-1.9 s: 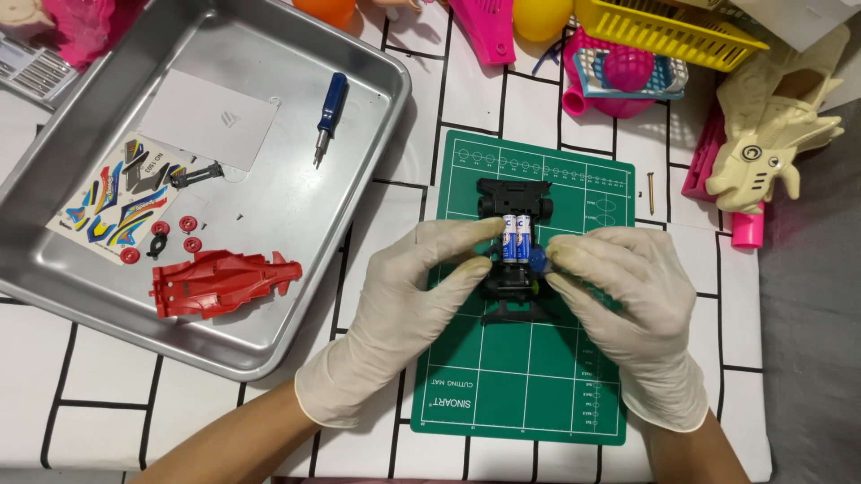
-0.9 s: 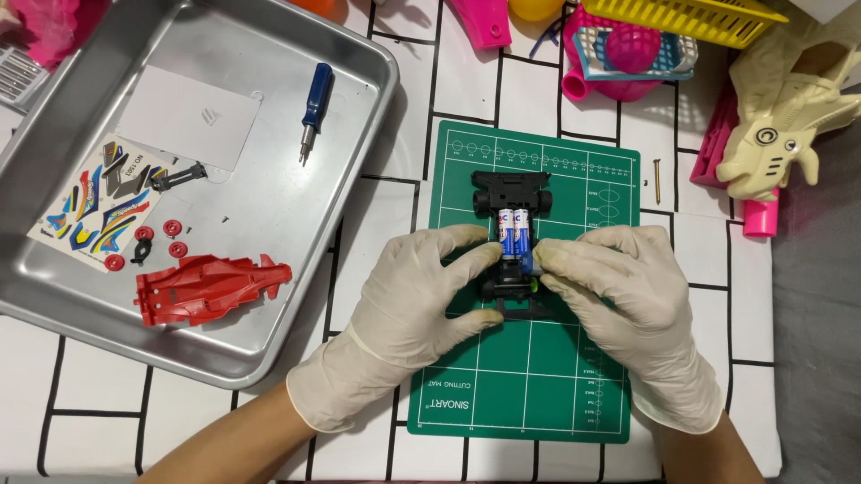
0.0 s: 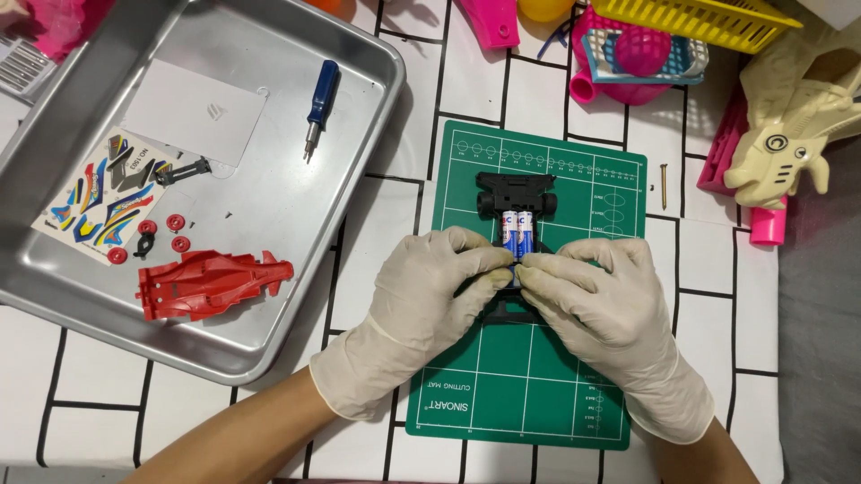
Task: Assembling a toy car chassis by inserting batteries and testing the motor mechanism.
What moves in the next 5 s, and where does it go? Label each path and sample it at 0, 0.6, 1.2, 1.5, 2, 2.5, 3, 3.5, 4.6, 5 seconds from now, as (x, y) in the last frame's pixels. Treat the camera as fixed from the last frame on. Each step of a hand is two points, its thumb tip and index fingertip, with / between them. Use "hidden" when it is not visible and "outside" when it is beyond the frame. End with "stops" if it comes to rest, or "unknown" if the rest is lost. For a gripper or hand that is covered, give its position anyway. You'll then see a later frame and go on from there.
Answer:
black toy car chassis with batteries: (515, 247) (514, 247) (515, 247) (513, 244) (513, 245) (516, 247) (527, 253) (507, 273) (513, 276) (525, 283)
small silver and blue motor: hidden hidden hidden hidden hidden (516, 273) (520, 287) (502, 312) (512, 309) (518, 315)
left hand: (510, 273)/(513, 255) (520, 270)/(512, 255) (512, 266)/(501, 250) (511, 268)/(501, 250) (506, 272)/(499, 252) (494, 257)/(479, 230) (519, 266)/(499, 245) (528, 275)/(524, 275) (523, 324)/(521, 276) (532, 334)/(530, 288)
right hand: (519, 281)/(521, 275) (516, 279)/(516, 269) (520, 275)/(515, 271) (518, 273)/(520, 270) (521, 268)/(519, 275) (549, 270)/(555, 225) (559, 276)/(574, 254) (543, 292)/(562, 276) (549, 289)/(556, 232) (528, 293)/(531, 259)

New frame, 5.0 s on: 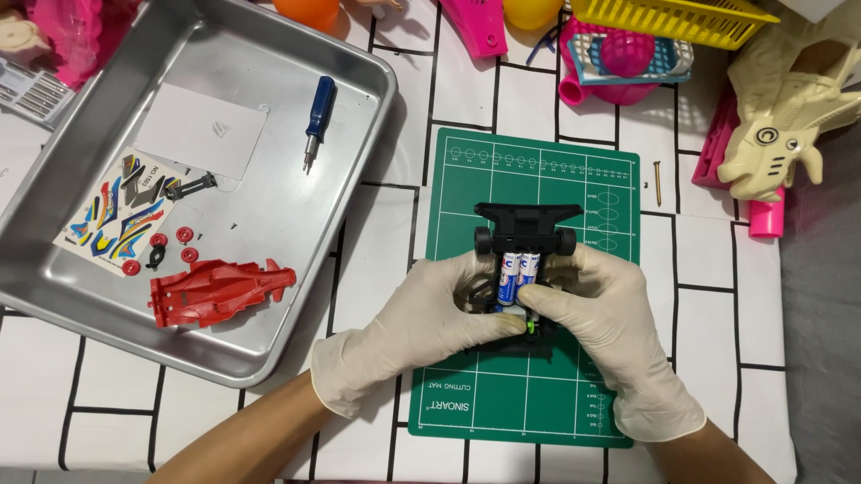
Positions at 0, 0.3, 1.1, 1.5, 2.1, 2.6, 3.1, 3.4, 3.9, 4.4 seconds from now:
black toy car chassis with batteries: (518, 280) (519, 282) (520, 290) (522, 295) (523, 302) (521, 309) (521, 303) (527, 297) stops
small silver and blue motor: (513, 312) (511, 321) (512, 329) (515, 335) (514, 343) (513, 349) (513, 341) (523, 333) (515, 327) (514, 326)
left hand: (524, 328)/(523, 285) (512, 297)/(526, 278) (516, 313)/(521, 290) (519, 320)/(504, 309) (525, 320)/(517, 314) (525, 327)/(527, 310) (525, 315)/(520, 311) (526, 344)/(533, 295) (522, 341)/(527, 291) (521, 340)/(522, 285)
right hand: (521, 289)/(524, 257) (523, 292)/(525, 261) (526, 296)/(526, 254) (556, 280)/(546, 223) (549, 279)/(551, 253) (545, 283)/(548, 260) (547, 273)/(551, 249) (546, 270)/(558, 244) (544, 267)/(559, 243) (538, 270)/(555, 243)

